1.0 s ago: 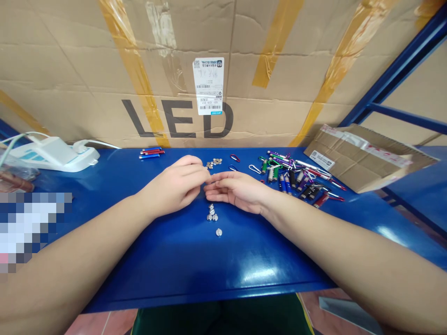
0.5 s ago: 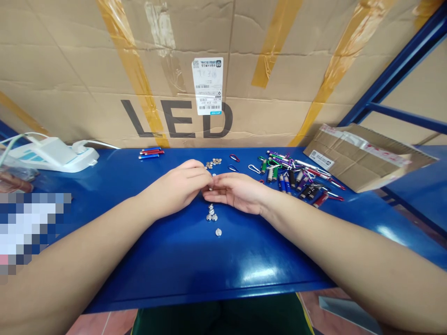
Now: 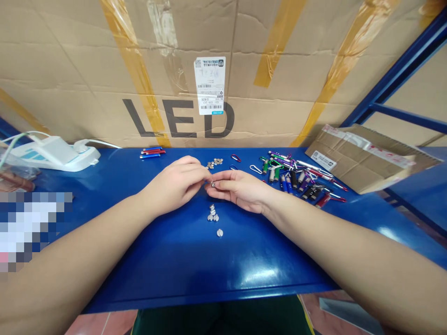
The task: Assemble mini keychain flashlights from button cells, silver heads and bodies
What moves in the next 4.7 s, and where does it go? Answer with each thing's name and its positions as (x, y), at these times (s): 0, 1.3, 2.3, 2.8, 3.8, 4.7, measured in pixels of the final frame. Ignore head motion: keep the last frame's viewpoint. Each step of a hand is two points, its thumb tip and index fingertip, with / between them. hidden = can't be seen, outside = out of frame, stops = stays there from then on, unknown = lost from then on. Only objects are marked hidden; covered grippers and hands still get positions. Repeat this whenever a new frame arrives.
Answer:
silver flashlight body tube: hidden (207, 174) (209, 173) (209, 175) hidden (201, 185)
left hand: (203, 179)/(212, 182) (213, 178)/(208, 172) (212, 178)/(208, 171) (212, 182)/(208, 172) (194, 186)/(207, 193) (199, 181)/(209, 184)
right hand: (214, 186)/(208, 179) (217, 176)/(218, 178) (220, 174)/(216, 181) (221, 174)/(219, 181) (227, 188)/(224, 192) (225, 188)/(221, 191)

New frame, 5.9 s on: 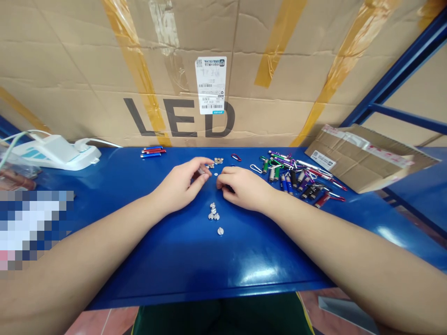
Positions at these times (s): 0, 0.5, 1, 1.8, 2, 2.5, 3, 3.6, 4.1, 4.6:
silver flashlight body tube: (205, 171) (202, 174) (208, 173) (199, 165) (199, 173) (200, 171) (196, 169) (205, 177) stops
silver button cell: hidden hidden hidden hidden hidden (209, 191) (210, 193) (217, 181) (214, 175) (215, 175)
left hand: (208, 175)/(213, 164) (209, 175)/(210, 169) (208, 167)/(205, 166) (207, 172)/(197, 158) (204, 180)/(203, 164) (207, 180)/(205, 167) (204, 170)/(192, 167) (207, 177)/(198, 173) stops
right hand: (225, 188)/(220, 191) (225, 188)/(218, 190) (214, 182)/(218, 179) (217, 188)/(210, 175) (221, 189)/(216, 175) (222, 191)/(216, 176) (213, 195)/(209, 199) (217, 182)/(218, 180) (215, 179)/(216, 176) (215, 181)/(213, 176)

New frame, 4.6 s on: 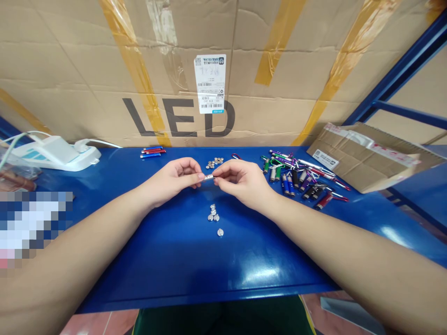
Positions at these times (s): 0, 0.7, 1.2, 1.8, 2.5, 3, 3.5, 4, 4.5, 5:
silver button cell: (214, 176) (215, 176) hidden hidden (213, 178) (211, 180) (212, 181) (220, 184) (226, 187) (224, 186)
left hand: (210, 178)/(200, 176) (210, 179)/(200, 175) (209, 180)/(200, 176) (210, 180)/(201, 176) (209, 178)/(203, 174) (208, 179)/(203, 173) (206, 178)/(203, 172) (210, 188)/(207, 167) (205, 179)/(198, 163) (207, 184)/(202, 173)
right hand: (214, 182)/(213, 177) (215, 183)/(216, 176) (215, 183)/(215, 177) (216, 182)/(217, 176) (216, 180)/(214, 176) (212, 182)/(211, 178) (212, 179)/(211, 177) (215, 189)/(208, 186) (230, 193)/(216, 184) (234, 190)/(224, 186)

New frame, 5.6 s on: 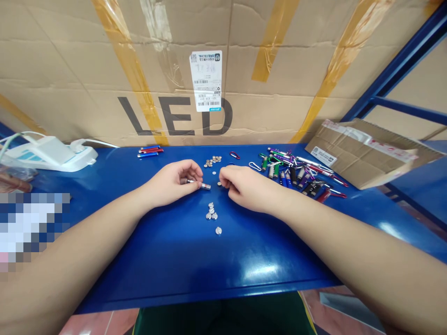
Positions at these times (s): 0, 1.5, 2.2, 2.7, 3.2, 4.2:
silver button cell: (219, 183) hidden (209, 180) (207, 182) hidden hidden
silver button cell: hidden hidden hidden (237, 184) (227, 184) (208, 182)
left hand: (204, 185)/(201, 178) (202, 189)/(205, 186) (209, 186)/(209, 179) (209, 186)/(209, 179) (207, 185)/(206, 179) (209, 191)/(209, 182)
right hand: (235, 187)/(227, 189) (222, 196)/(222, 200) (213, 182)/(215, 184) (215, 184)/(214, 187) (221, 188)/(216, 194) (214, 182)/(212, 188)

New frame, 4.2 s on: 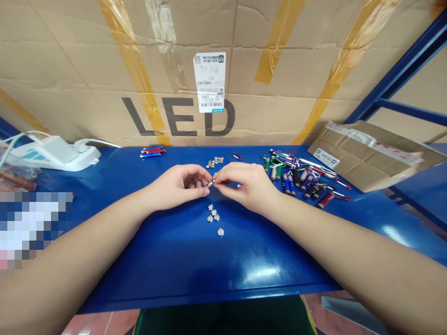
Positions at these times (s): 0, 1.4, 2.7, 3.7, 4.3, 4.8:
silver button cell: hidden (216, 174) hidden hidden (221, 186) (213, 188)
right hand: (217, 183)/(215, 189) (222, 181)/(216, 173) (235, 195)/(235, 201) (234, 184)/(229, 186) (224, 188)/(225, 193) (216, 193)/(214, 194)

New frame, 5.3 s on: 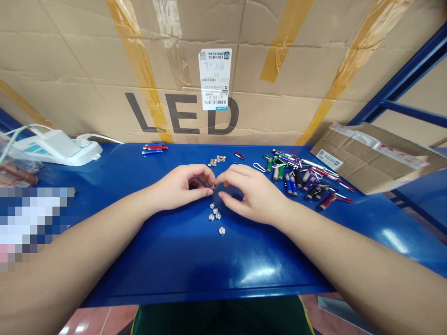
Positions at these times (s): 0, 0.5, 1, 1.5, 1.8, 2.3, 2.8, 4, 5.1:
silver flashlight body tube: (210, 186) (205, 183) (203, 180) (203, 181) (208, 176) (217, 183) (219, 187) (219, 184) (216, 200)
silver flashlight head: (218, 216) (218, 216) (218, 216) (220, 220) (229, 205) (225, 182) (224, 187) (223, 184) (221, 200)
left hand: (215, 192)/(213, 185) (210, 184)/(207, 175) (212, 176)/(205, 169) (213, 177)/(209, 168) (215, 182)/(213, 174) (220, 187)/(223, 186) (225, 190)/(223, 192) (221, 185)/(221, 190) (227, 202)/(214, 213)
right hand: (223, 192)/(217, 189) (256, 183)/(249, 182) (241, 185)/(235, 185) (224, 220)/(223, 226) (235, 206)/(238, 211) (229, 183)/(228, 185) (228, 187)/(227, 191) (226, 185)/(226, 195) (225, 204)/(229, 210)

